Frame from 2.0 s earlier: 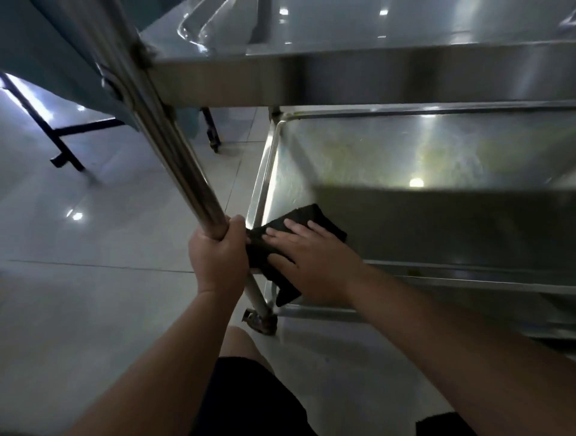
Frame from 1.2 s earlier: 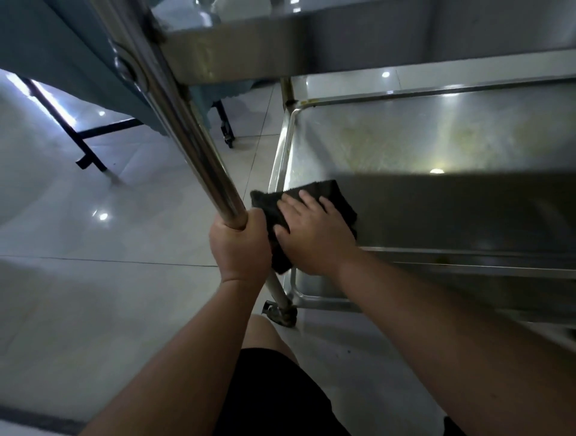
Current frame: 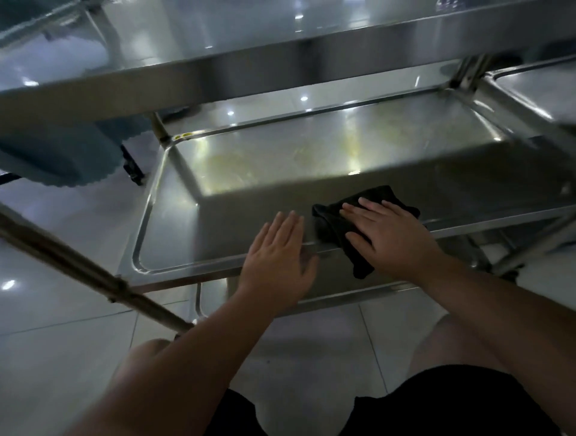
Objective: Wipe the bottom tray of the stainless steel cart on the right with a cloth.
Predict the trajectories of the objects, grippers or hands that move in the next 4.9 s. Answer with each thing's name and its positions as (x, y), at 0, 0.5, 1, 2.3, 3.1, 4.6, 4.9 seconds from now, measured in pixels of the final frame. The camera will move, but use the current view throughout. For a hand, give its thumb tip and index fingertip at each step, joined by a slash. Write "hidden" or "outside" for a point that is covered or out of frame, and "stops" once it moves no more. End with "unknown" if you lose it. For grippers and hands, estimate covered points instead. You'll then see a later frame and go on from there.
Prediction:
dark cleaning cloth: (356, 220) (451, 198) (524, 176) (465, 200) (486, 170) (400, 169) (314, 182)
left hand: (318, 253)/(302, 212) (402, 246)/(393, 200) (419, 252)/(411, 206) (418, 256)/(403, 211) (417, 257)/(407, 209) (233, 246)/(222, 223) (215, 247)/(203, 225)
right hand: (350, 230)/(344, 213) (433, 198)/(436, 177) (503, 171)/(513, 158) (455, 206)/(457, 189) (480, 170)/(482, 153) (380, 169)/(393, 154) (292, 182)/(308, 167)

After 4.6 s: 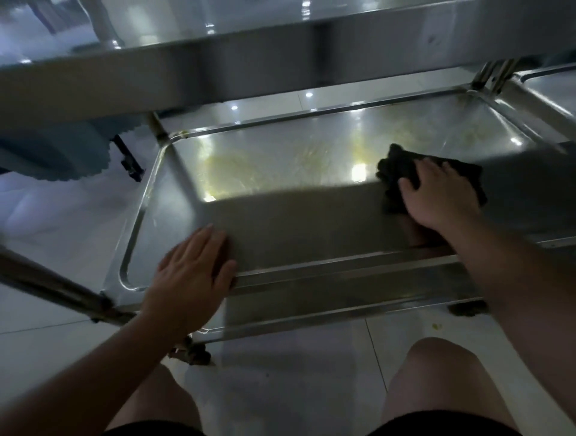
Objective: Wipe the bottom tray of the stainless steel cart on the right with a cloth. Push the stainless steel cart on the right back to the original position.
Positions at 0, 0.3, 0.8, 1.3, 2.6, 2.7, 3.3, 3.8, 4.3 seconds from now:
dark cleaning cloth: (423, 178) (325, 190) (365, 182) (186, 206) (216, 241) (222, 250) (244, 274) outside hidden
left hand: (233, 262)/(222, 233) (213, 262)/(201, 234) (209, 262)/(200, 232) (186, 262)/(171, 255) (167, 273)/(161, 268) (166, 274)/(163, 270) (174, 276)/(166, 252) outside/(86, 379) unknown
right hand: (401, 177)/(415, 161) (301, 190)/(319, 172) (340, 183)/(358, 165) (166, 222)/(173, 195) (197, 264)/(206, 227) (203, 281)/(214, 234) (268, 291)/(237, 263) outside unknown

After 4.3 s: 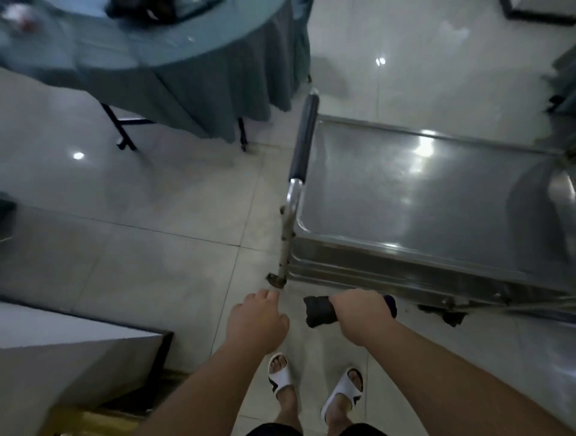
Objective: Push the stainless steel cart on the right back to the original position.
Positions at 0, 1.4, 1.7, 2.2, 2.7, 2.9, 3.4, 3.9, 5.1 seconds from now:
dark cleaning cloth: (333, 310) (116, 54) (150, 21) outside outside outside (437, 18) (512, 44) (495, 121)
left hand: (284, 309)/(276, 290) (79, 64)/(72, 55) (105, 26)/(104, 21) outside outside outside outside (508, 5)/(519, 12) (533, 108)/(534, 124)
right hand: (343, 319)/(340, 307) (129, 53)/(121, 48) (160, 24)/(154, 17) (256, 3)/(252, 1) outside outside (433, 21)/(435, 23) (505, 46)/(515, 49) (485, 112)/(494, 124)

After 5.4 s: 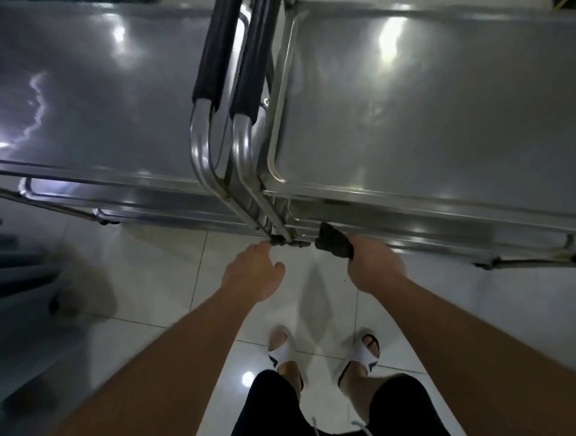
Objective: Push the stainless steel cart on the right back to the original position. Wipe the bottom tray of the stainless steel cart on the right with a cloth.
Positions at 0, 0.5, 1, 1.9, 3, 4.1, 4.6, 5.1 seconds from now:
dark cleaning cloth: (340, 243) (328, 196) (307, 212) (308, 178) (308, 213) (400, 229) (464, 238) (513, 244)
left hand: (280, 259)/(269, 240) (283, 208)/(275, 204) (277, 203)/(277, 209) (278, 204)/(275, 211) (279, 203)/(279, 205) (361, 244)/(365, 220) (414, 252)/(420, 225) (456, 258)/(469, 231)
right hand: (358, 259)/(345, 242) (336, 210)/(333, 191) (297, 225)/(293, 206) (303, 190)/(299, 171) (296, 223)/(296, 202) (385, 237)/(392, 215) (452, 240)/(462, 221) (499, 242)/(514, 228)

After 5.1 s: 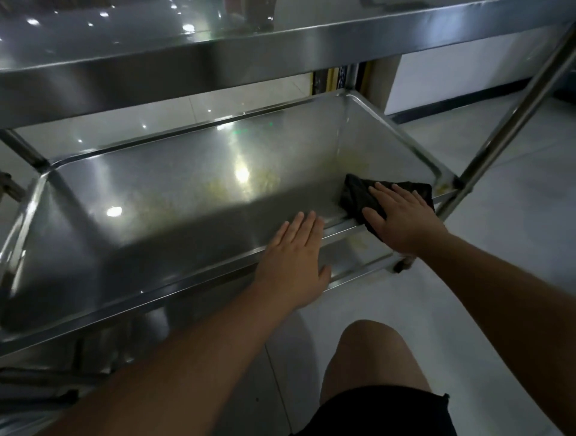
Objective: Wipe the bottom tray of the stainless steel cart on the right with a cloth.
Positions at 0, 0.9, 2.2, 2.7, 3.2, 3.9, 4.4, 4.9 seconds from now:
dark cleaning cloth: (383, 202) (398, 158) (341, 181) (369, 161) (377, 150) (309, 170) (216, 179) (250, 172)
left hand: (331, 258)/(319, 210) (339, 267)/(324, 210) (333, 274)/(320, 217) (333, 274)/(320, 216) (327, 277)/(319, 220) (329, 273)/(320, 213) (203, 297)/(178, 251) (184, 303)/(165, 251)
right hand: (365, 207)/(371, 186) (378, 156)/(385, 138) (333, 188)/(324, 168) (345, 160)/(354, 147) (358, 151)/(365, 144) (297, 179)/(296, 159) (191, 190)/(203, 171) (225, 177)/(239, 160)

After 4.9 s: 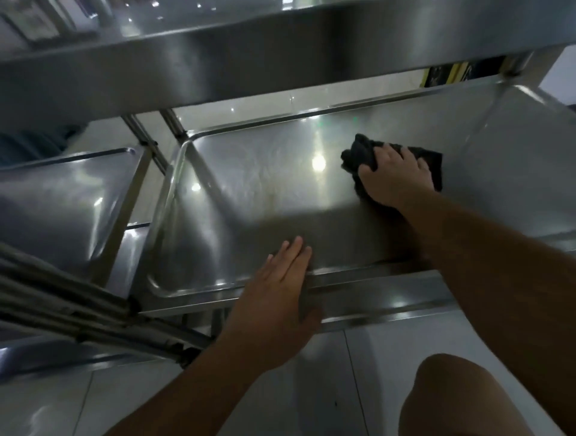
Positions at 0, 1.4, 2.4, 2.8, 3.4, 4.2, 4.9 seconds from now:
dark cleaning cloth: (390, 165) (262, 217) (489, 242) outside (497, 261) outside (458, 298)
left hand: (324, 300)/(307, 239) (223, 268)/(198, 231) (322, 258)/(301, 226) (350, 260)/(326, 233) stops
right hand: (363, 167)/(376, 151) (242, 234)/(250, 202) (472, 264)/(476, 222) outside (485, 264)/(501, 252) outside (479, 318)/(459, 269)

